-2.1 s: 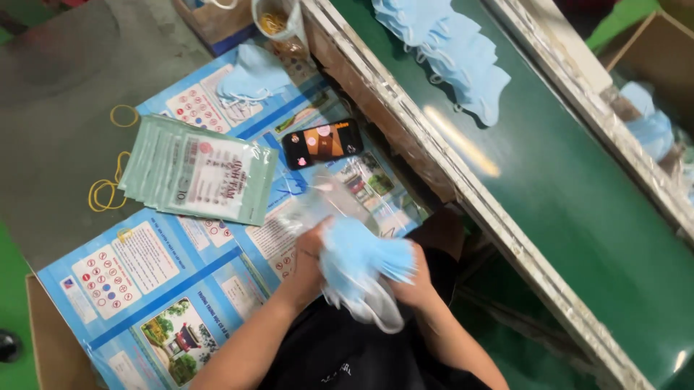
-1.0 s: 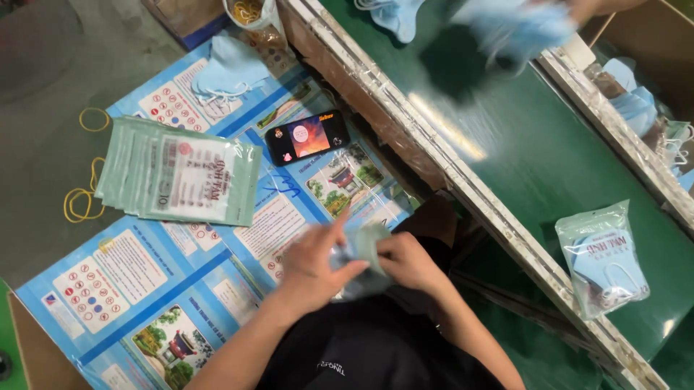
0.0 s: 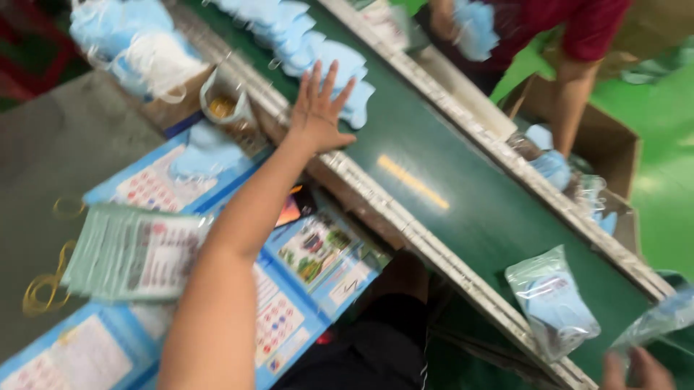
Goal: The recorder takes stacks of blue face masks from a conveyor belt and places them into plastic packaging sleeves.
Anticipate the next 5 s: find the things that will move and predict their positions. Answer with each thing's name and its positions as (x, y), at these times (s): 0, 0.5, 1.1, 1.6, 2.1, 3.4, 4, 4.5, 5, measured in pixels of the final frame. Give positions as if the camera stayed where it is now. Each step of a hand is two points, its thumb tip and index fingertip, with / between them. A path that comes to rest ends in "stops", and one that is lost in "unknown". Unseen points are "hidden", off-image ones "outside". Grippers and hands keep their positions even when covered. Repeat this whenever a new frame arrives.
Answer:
stack of blue face masks: (338, 85) (370, 140) (287, 309) (317, 323) (319, 322) (329, 330) (323, 330) (359, 354) (314, 388)
blue face mask: hidden hidden hidden hidden hidden hidden hidden (292, 276) (223, 164)
left hand: (352, 140)/(351, 80) (352, 156)/(362, 134) (243, 360)/(202, 295) (311, 342)/(314, 286) (316, 327)/(316, 282) (339, 339)/(337, 297) (318, 342)/(324, 293) (285, 278)/(278, 264) (215, 193)/(209, 194)
right hand: (616, 351)/(619, 347) (433, 363)/(429, 350) (295, 322)/(296, 300) (310, 337)/(321, 288) (325, 330)/(328, 290) (347, 347)/(348, 327) (336, 344)/(341, 304) (378, 354)/(364, 342) outside/(318, 376)

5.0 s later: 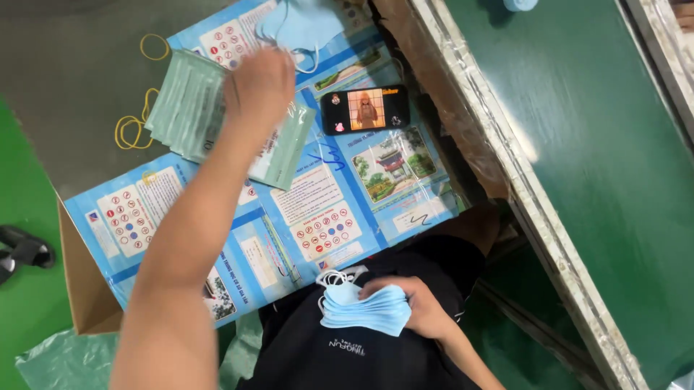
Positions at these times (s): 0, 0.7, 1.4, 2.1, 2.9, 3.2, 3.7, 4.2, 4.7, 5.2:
stack of blue face masks: (367, 309) (385, 267) (415, 248) (392, 261) (442, 278) (629, 352) outside hidden hidden hidden
clear and green plastic sleeve: (271, 141) (242, 137) (381, 212) (387, 264) (448, 278) (627, 354) outside hidden hidden hidden
stack of blue face masks: hidden hidden hidden hidden (675, 13) (675, 13) (631, 43) (371, 235) (348, 243) (383, 251)
left hand: (288, 71)/(281, 71) (286, 154)/(284, 137) (378, 227)/(382, 191) (424, 289)/(422, 220) (446, 244)/(446, 232) (493, 71)/outside (540, 41)/(540, 38) (361, 234)/(355, 189) (345, 236)/(358, 174) (375, 236)/(387, 194)
right hand: (378, 315)/(370, 291) (391, 277)/(386, 265) (411, 261)/(420, 244) (410, 273)/(410, 251) (458, 291)/(461, 257) (644, 377)/(641, 357) (588, 353)/(601, 348) (387, 220)/(388, 187) (364, 240)/(381, 181) (373, 237)/(386, 209)

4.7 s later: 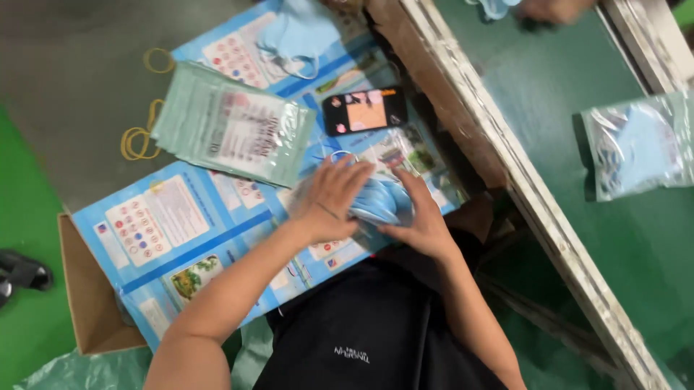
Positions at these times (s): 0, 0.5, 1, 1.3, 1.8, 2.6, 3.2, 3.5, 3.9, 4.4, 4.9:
stack of blue face masks: (377, 200) (406, 213) (422, 209) (417, 210) (394, 206) (403, 254) (377, 271) (383, 274) (379, 261) (419, 210) (421, 222)
blue face mask: hidden hidden hidden hidden hidden (313, 37) (291, 16) stops
clear and green plastic sleeve: (258, 134) (258, 134) (258, 134) (258, 134) (258, 134) (258, 134) (242, 117) (243, 120) (242, 116) (359, 207) (369, 172)
left hand: (358, 223)/(369, 161) (387, 221)/(397, 178) (396, 222)/(408, 174) (386, 214)/(408, 178) (383, 221)/(393, 172) (301, 68)/(296, 66) (286, 144)/(279, 132) (283, 139)/(277, 125) (282, 138)/(277, 124) (388, 222)/(387, 190) (376, 212)/(378, 178)
right hand: (378, 224)/(390, 167) (384, 223)/(396, 195) (419, 241)/(419, 208) (424, 224)/(422, 213) (394, 231)/(405, 201) (418, 268)/(410, 251) (401, 276)/(398, 255) (396, 289)/(387, 265) (395, 269)/(389, 258) (402, 221)/(407, 207) (423, 237)/(427, 220)

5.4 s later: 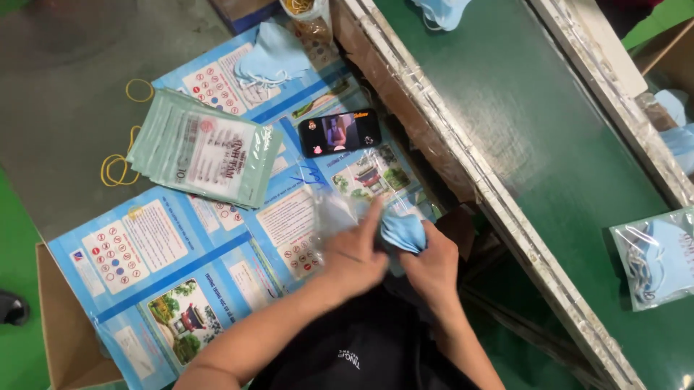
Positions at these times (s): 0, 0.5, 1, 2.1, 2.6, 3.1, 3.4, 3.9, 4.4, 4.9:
stack of blue face masks: (400, 231) (360, 222) (382, 262) (458, 251) outside hidden hidden hidden hidden hidden
clear and green plastic sleeve: (347, 222) (362, 229) (385, 259) (464, 245) outside hidden hidden hidden hidden hidden
stack of blue face masks: hidden hidden hidden hidden outside (469, 94) (386, 210) (363, 224) (371, 234) (378, 238)
left hand: (372, 242)/(362, 189) (385, 258)/(393, 207) (391, 258)/(382, 240) (446, 203)/(450, 177) outside (447, 93)/(453, 76) (377, 237)/(366, 182) (342, 241)/(356, 183) (373, 237)/(379, 191) (368, 230)/(390, 192)
right hand: (399, 245)/(406, 228) (383, 259)/(387, 243) (409, 270)/(402, 259) (485, 302)/(475, 294) unknown

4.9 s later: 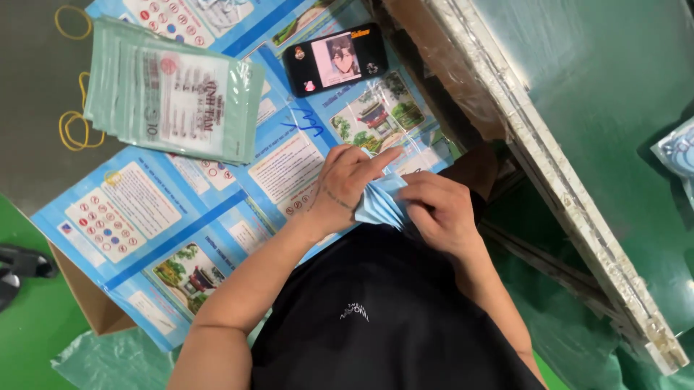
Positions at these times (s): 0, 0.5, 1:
stack of blue face masks: (383, 203) (400, 193) (432, 224)
left hand: (372, 192)/(396, 149) (386, 203)/(402, 139) outside
right hand: (409, 200)/(403, 188) (399, 218)/(413, 172) (444, 243)/(442, 228)

